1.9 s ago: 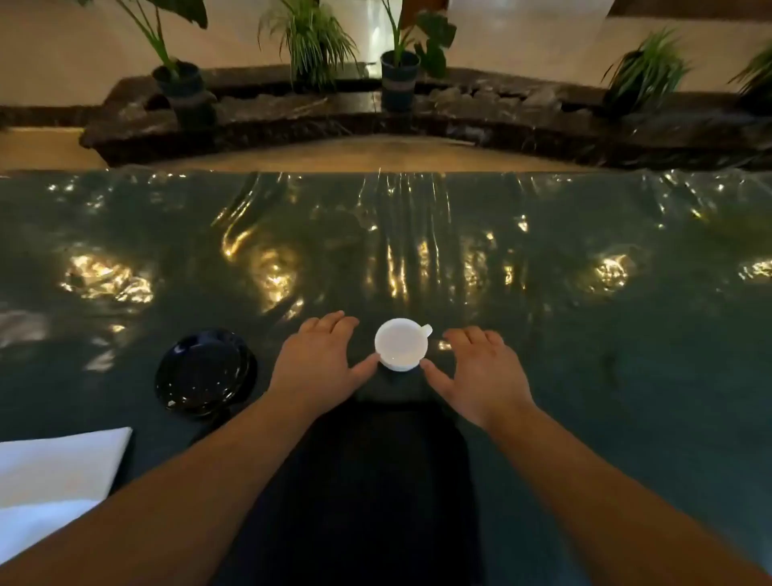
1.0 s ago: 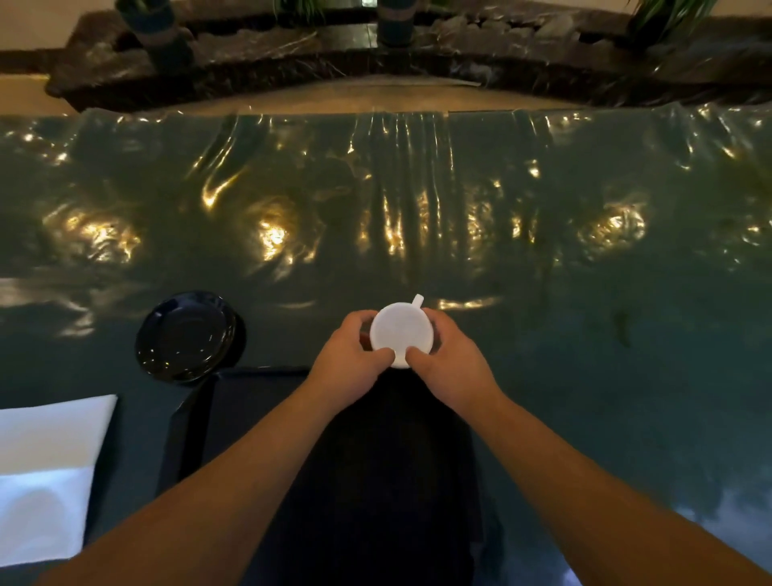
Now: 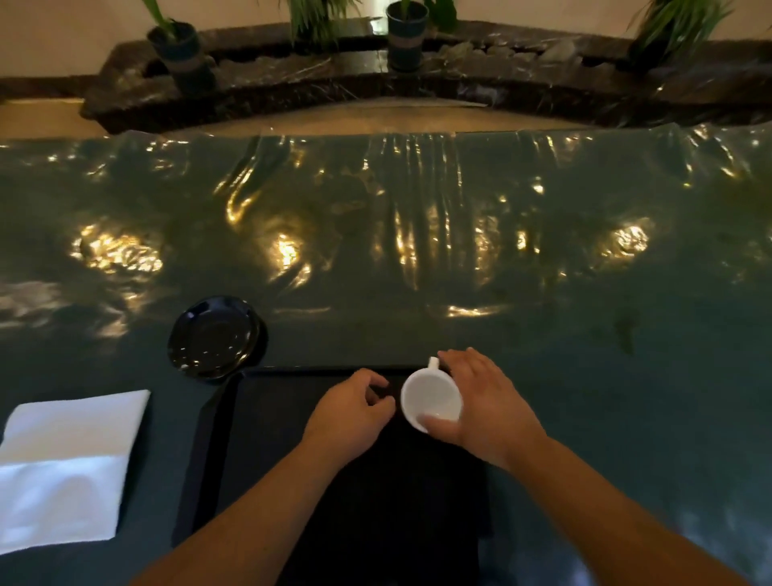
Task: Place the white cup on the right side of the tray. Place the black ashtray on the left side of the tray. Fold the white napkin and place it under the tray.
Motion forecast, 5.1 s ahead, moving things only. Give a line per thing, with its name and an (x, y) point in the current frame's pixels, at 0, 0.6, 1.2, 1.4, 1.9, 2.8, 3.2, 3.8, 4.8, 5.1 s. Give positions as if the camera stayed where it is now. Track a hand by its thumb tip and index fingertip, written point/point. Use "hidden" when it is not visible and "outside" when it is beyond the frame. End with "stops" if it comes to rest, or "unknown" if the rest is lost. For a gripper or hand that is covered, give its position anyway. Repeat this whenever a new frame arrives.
round black ashtray: (215, 337) (215, 337) (212, 335) (240, 362) (288, 422) (274, 416) stops
white napkin: (65, 463) (65, 463) (65, 463) (65, 463) (65, 463) (65, 463) (78, 463) (53, 471) (321, 370) (345, 381)
left hand: (394, 399)/(386, 386) (181, 358)/(155, 341) (173, 346)/(166, 324) (202, 391)/(190, 355) (256, 460)/(239, 431) (67, 456)/(45, 438) outside outside (237, 364)/(243, 373) (276, 377)/(276, 390)
right hand: (422, 421)/(441, 353) (246, 353)/(269, 306) (218, 326)/(255, 294) (248, 358)/(284, 318) (301, 429)/(328, 387) (134, 471)/(131, 448) (114, 457)/(147, 447) (42, 453)/(37, 461) (383, 354)/(384, 365) (400, 369)/(404, 391)

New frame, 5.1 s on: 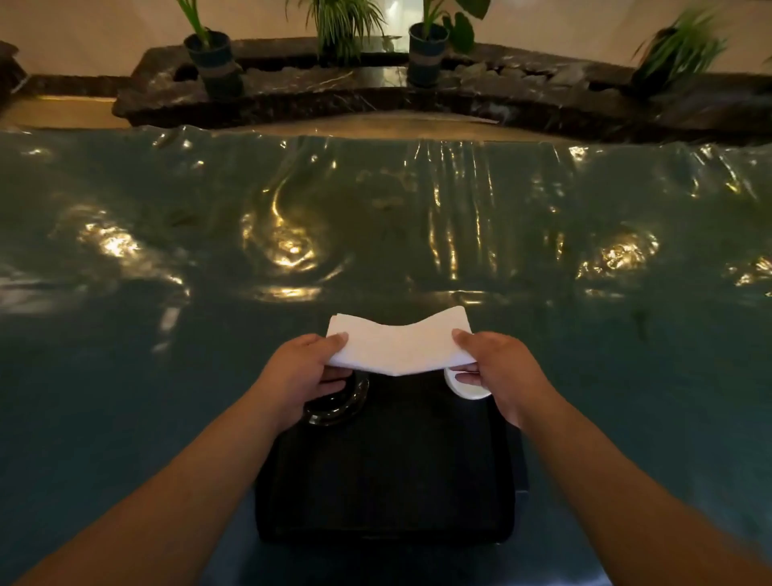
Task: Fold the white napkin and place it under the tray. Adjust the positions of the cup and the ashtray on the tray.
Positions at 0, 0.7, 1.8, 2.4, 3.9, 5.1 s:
round black ashtray: (332, 391) (332, 391) (332, 391) (327, 381) (365, 377) (377, 375)
white napkin: (399, 347) (398, 422) (384, 469) (387, 475) stops
left hand: (344, 337)/(340, 351) (345, 432)/(351, 409) (341, 484)/(338, 457) (329, 424)/(326, 379) (369, 420)/(365, 377) (439, 364)/(426, 355)
right hand: (454, 332)/(456, 354) (458, 430)/(452, 405) (422, 496)/(414, 459) (348, 431)/(334, 400) (390, 426)/(374, 399) (499, 373)/(511, 359)

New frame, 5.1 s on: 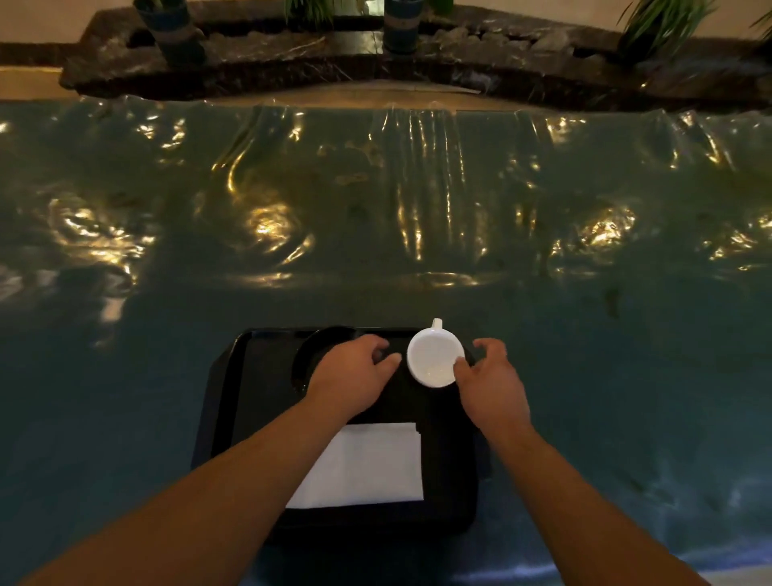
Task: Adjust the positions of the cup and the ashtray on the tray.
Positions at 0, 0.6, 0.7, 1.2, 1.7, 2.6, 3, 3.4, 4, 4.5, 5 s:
white cup: (435, 358) (434, 359) (434, 359) (432, 357) (434, 356) (433, 358) (432, 358) (430, 359) (428, 359) (410, 354) (391, 348)
left hand: (398, 353)/(386, 343) (424, 368)/(405, 368) (422, 349)/(404, 355) (420, 362)/(391, 353) (415, 356)/(399, 362) (418, 361)/(402, 358) (411, 355)/(401, 360) (415, 364)/(399, 370) (371, 405)/(345, 358) (353, 408)/(335, 357) (346, 412)/(333, 358)
right hand: (462, 359)/(475, 344) (459, 341)/(466, 355) (460, 346)/(468, 352) (460, 345)/(469, 362) (462, 355)/(471, 381) (463, 343)/(466, 364) (460, 354)/(461, 355) (462, 345)/(453, 341) (412, 384)/(439, 325) (392, 377)/(423, 322) (371, 371)/(403, 317)

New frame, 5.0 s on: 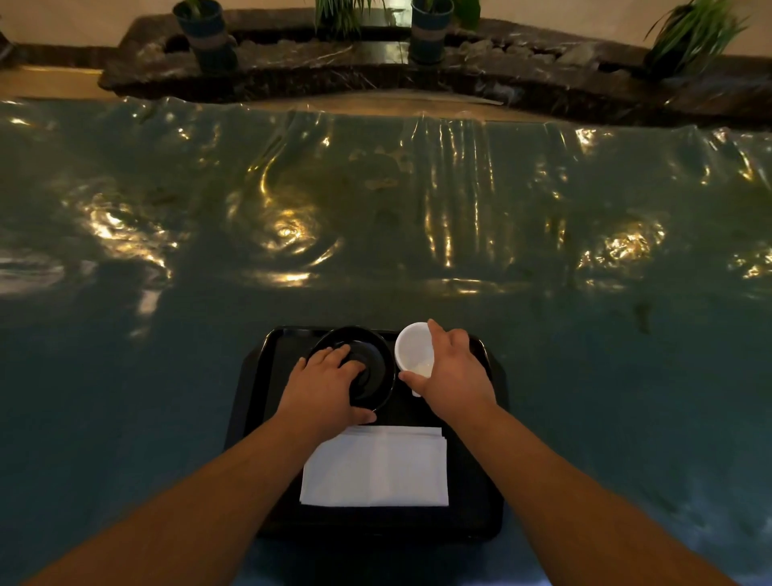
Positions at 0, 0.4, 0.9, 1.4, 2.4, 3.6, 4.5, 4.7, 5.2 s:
white napkin: (375, 466) (375, 466) (375, 464) (363, 450) (361, 440) stops
left hand: (376, 413)/(363, 358) (351, 409)/(340, 382) (325, 487)/(327, 465) (313, 468)/(316, 446) (335, 423)/(314, 375) (311, 459)/(305, 449) (318, 465)/(313, 447) (324, 435)/(313, 419) (355, 418)/(329, 353)
right hand: (402, 374)/(434, 321) (418, 379)/(447, 330) (419, 497)/(412, 455) (403, 467)/(395, 430) (401, 382)/(414, 335) (404, 456)/(396, 421) (420, 463)/(414, 430) (407, 437)/(404, 405) (398, 371)/(421, 315)

